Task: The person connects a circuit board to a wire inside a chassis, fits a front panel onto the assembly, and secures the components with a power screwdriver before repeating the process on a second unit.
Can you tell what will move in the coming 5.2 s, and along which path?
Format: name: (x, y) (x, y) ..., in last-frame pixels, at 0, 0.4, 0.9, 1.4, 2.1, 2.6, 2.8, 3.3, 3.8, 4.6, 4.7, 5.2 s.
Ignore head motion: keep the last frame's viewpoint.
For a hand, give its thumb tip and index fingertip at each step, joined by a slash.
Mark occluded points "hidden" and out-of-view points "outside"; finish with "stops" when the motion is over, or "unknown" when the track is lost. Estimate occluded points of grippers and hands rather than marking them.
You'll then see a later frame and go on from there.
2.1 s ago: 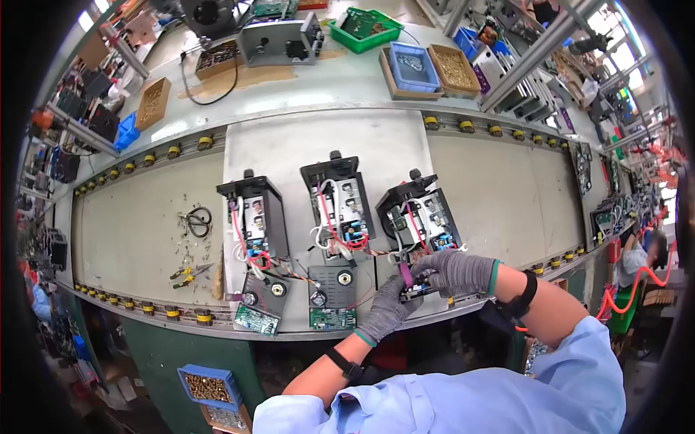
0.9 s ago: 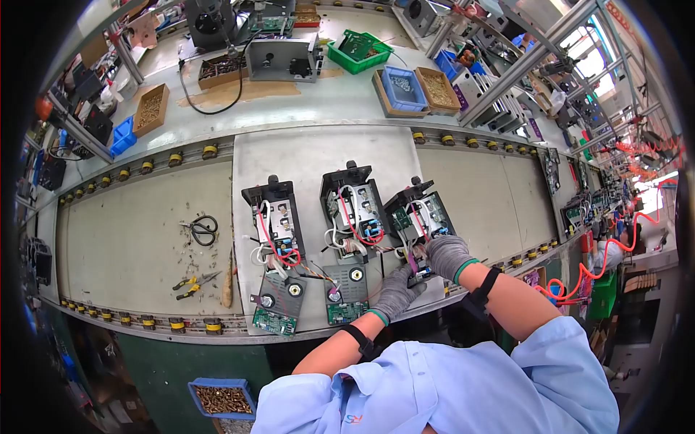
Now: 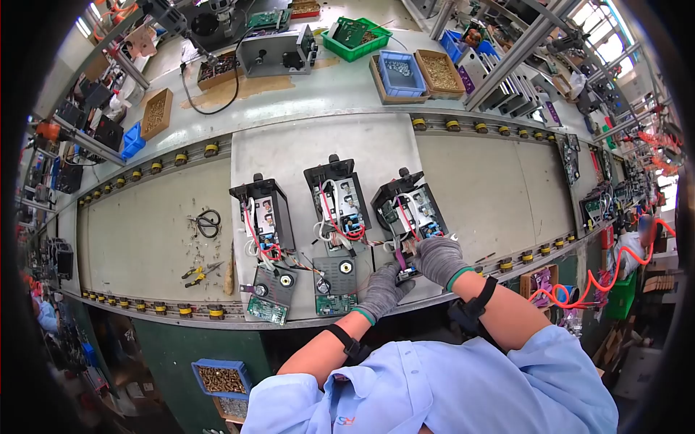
open black welder chassis with wiring: (409, 212) (409, 212) (411, 216) (421, 200) stops
gray front panel with circuit board: (409, 273) (418, 268) (418, 268) (427, 252) (420, 253) stops
gray front panel with circuit board: (336, 286) (336, 286) (336, 286) (336, 286) (336, 286) (336, 280) (330, 278) (332, 277) (333, 278) (337, 282) (348, 290) (359, 290)
left hand: (412, 283)/(404, 264) (411, 282)/(402, 264) (412, 281)/(402, 263) (416, 264)/(414, 244) (313, 311)/(310, 303) (377, 297)/(379, 287) (368, 289)/(366, 286) (373, 299)/(365, 296) (362, 300)/(363, 295) (372, 310)/(368, 303) (348, 320)/(344, 310) (355, 323)/(342, 288)
right hand: (414, 258)/(424, 258) (430, 247)/(432, 246) (418, 189)/(428, 192) (436, 177)/(442, 183) (381, 297)/(382, 294) (397, 299)/(396, 295) (404, 294)/(400, 290) (387, 287)/(381, 283) (382, 291)/(379, 299) (380, 315)/(378, 309) (388, 317)/(385, 315) (389, 286)/(391, 283)

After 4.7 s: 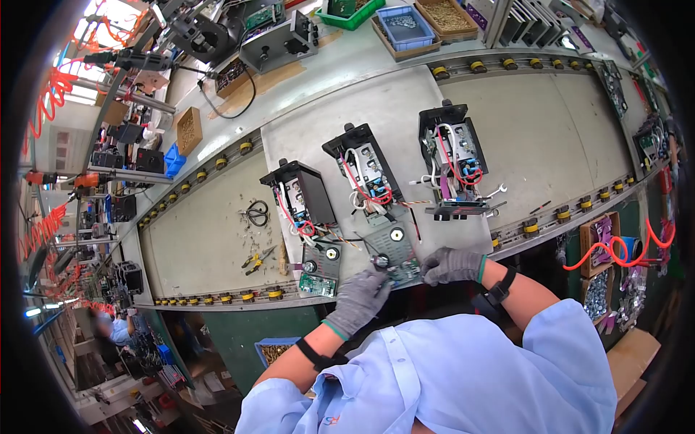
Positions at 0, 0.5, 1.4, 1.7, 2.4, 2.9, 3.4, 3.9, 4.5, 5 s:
gray front panel with circuit board: (393, 256) (408, 255) (409, 262) (407, 261) (364, 225) (365, 226) (363, 233) (355, 231) (355, 217) (365, 210)
left hand: (386, 287)/(382, 277) (400, 290)/(383, 255) (394, 294)/(388, 268) (406, 293)/(400, 274) (361, 262)/(370, 237) (373, 262)/(372, 236) (376, 268)/(368, 222) (369, 262)/(354, 211) (356, 239)/(358, 216) (355, 236)/(363, 219)
right hand: (428, 282)/(427, 279) (432, 248)/(435, 244) (428, 256)/(428, 258) (434, 267)/(430, 266) (404, 228)/(403, 217) (396, 226)/(391, 224) (392, 223)/(389, 224) (394, 227)/(391, 230) (384, 237)/(377, 230) (395, 228)/(390, 233)

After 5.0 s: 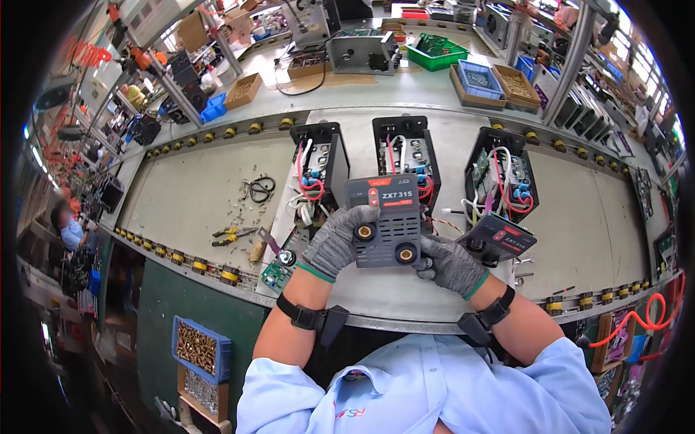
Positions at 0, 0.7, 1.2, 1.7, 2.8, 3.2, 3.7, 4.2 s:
gray front panel with circuit board: (383, 220) (379, 224) (375, 248) (379, 245) stops
left hand: (374, 210)/(388, 206) (368, 212)/(382, 210) (362, 238)/(373, 231) (361, 236)/(377, 228) (368, 236)/(383, 227) (367, 235)/(372, 228) (369, 234)/(378, 229) (368, 232)/(379, 228)
right hand: (420, 236)/(409, 245) (409, 235)/(398, 233) (405, 261)/(404, 251) (407, 265)/(403, 267) (417, 269)/(404, 256) (417, 265)/(406, 261) stops

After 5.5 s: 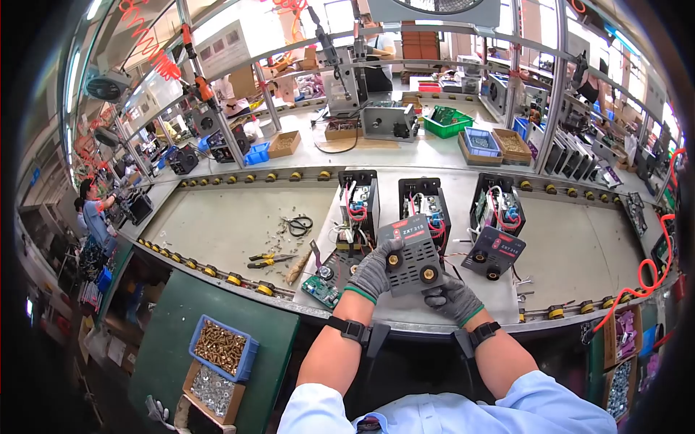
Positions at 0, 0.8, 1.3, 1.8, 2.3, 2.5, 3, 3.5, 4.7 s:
left hand: (399, 241)/(407, 242) (399, 243)/(405, 242) (397, 240)/(407, 239) (399, 241)/(410, 240) (398, 244)/(408, 243) (397, 242)/(407, 240) (396, 243)/(406, 243) (402, 241)/(411, 242) (420, 265)/(413, 243)
right hand: (440, 270)/(430, 273) (441, 275)/(431, 273) (440, 266)/(427, 270) (438, 269)/(428, 272) (432, 276)/(427, 280) (435, 270)/(426, 275) (433, 272)/(422, 273) (439, 266)/(421, 272) (439, 195)/(446, 186)

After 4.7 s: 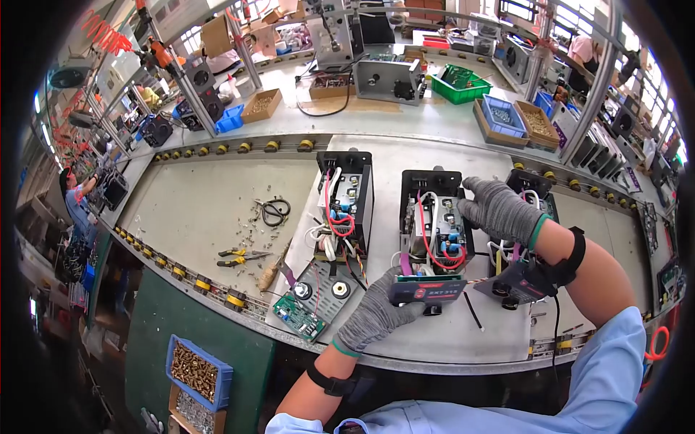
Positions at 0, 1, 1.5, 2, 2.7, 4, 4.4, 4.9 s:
open black welder chassis with wiring: (434, 222) (496, 205) stops
gray front panel with circuit board: (427, 292) (492, 258) stops
gray front panel with circuit board: (315, 299) (315, 299) (313, 306) (315, 309) (315, 309) (391, 318) (405, 326) (412, 330)
large light gray conveyor pallet: (416, 239) (416, 239) (416, 239) (418, 240) (454, 247) (473, 247) stops
left hand: (424, 309)/(418, 272) (298, 329)/(276, 304) (312, 350)/(302, 322) (372, 342)/(358, 316) (450, 392)/(435, 343) (372, 334)/(366, 334) (397, 324)/(393, 321) (431, 342)/(430, 333)
right hand: (462, 205)/(470, 188) (448, 377)/(435, 373) (402, 358)/(401, 348) (427, 355)/(421, 345) (478, 355)/(473, 346) (391, 332)/(395, 322) (404, 344)/(400, 333) (451, 323)/(440, 325)

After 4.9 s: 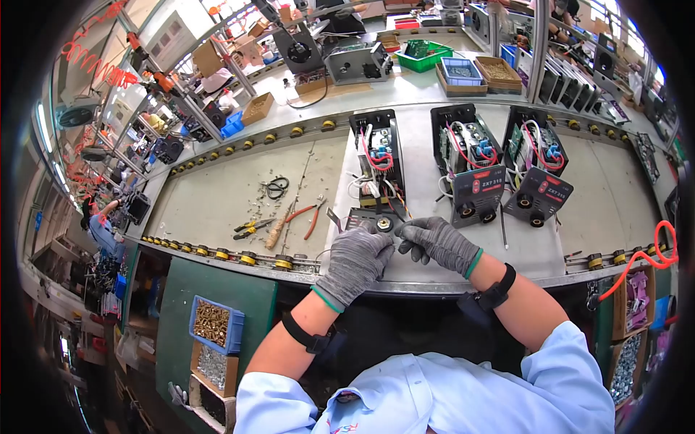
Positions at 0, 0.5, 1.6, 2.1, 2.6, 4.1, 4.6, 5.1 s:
gray front panel with circuit board: (368, 235) (370, 232) (356, 239) (355, 232) (337, 219) (351, 221) (342, 217) (337, 216)
left hand: (390, 248)/(387, 240) (391, 247)/(385, 243) (327, 244)/(327, 240) (338, 228)/(342, 228) (343, 238)/(330, 200) (344, 231)/(352, 203) (338, 225)/(345, 205) (335, 224)/(339, 203)
right hand: (405, 230)/(401, 238) (402, 247)/(401, 244) (377, 250)/(372, 249) (391, 224)/(380, 231) (376, 206)/(364, 219) (387, 211)/(383, 210) (373, 214)/(368, 218) (379, 214)/(375, 222)

